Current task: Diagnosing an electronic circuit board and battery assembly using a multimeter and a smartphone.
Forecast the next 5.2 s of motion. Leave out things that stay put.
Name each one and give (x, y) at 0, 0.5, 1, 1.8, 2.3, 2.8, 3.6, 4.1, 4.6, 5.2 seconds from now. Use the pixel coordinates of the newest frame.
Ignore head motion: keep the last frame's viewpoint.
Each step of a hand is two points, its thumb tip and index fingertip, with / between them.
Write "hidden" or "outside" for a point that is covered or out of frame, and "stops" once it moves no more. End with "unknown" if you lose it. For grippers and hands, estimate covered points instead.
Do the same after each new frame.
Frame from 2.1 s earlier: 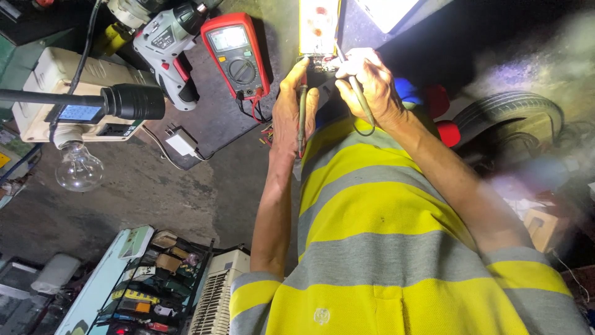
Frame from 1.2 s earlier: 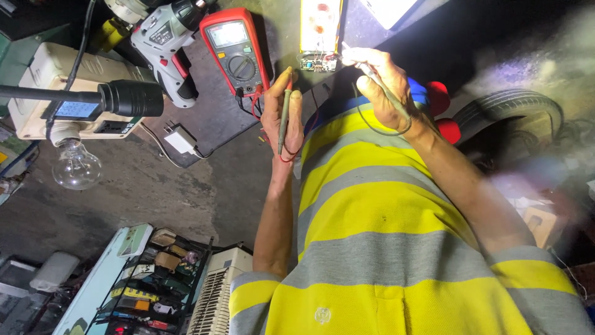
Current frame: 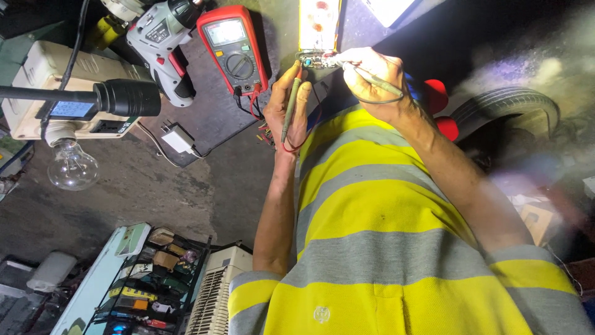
right hand: (349, 66)/(345, 55) (345, 64)/(340, 57) (344, 65)/(338, 62) stops

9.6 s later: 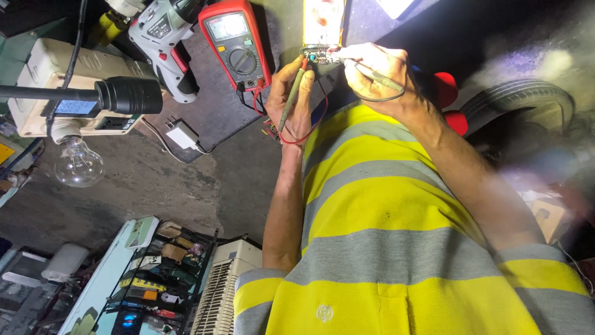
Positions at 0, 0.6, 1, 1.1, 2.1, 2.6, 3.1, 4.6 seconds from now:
red-tipped multimeter probe: (293, 92) (293, 92) (293, 93) (292, 93) (297, 95) (297, 95) (298, 95) (294, 105)
right hand: (350, 62)/(344, 53) (349, 62)/(344, 55) (352, 62)/(346, 52) (352, 62)/(346, 52) (350, 60)/(343, 53) (348, 61)/(343, 59) (349, 59)/(348, 68) (354, 70)/(352, 63)

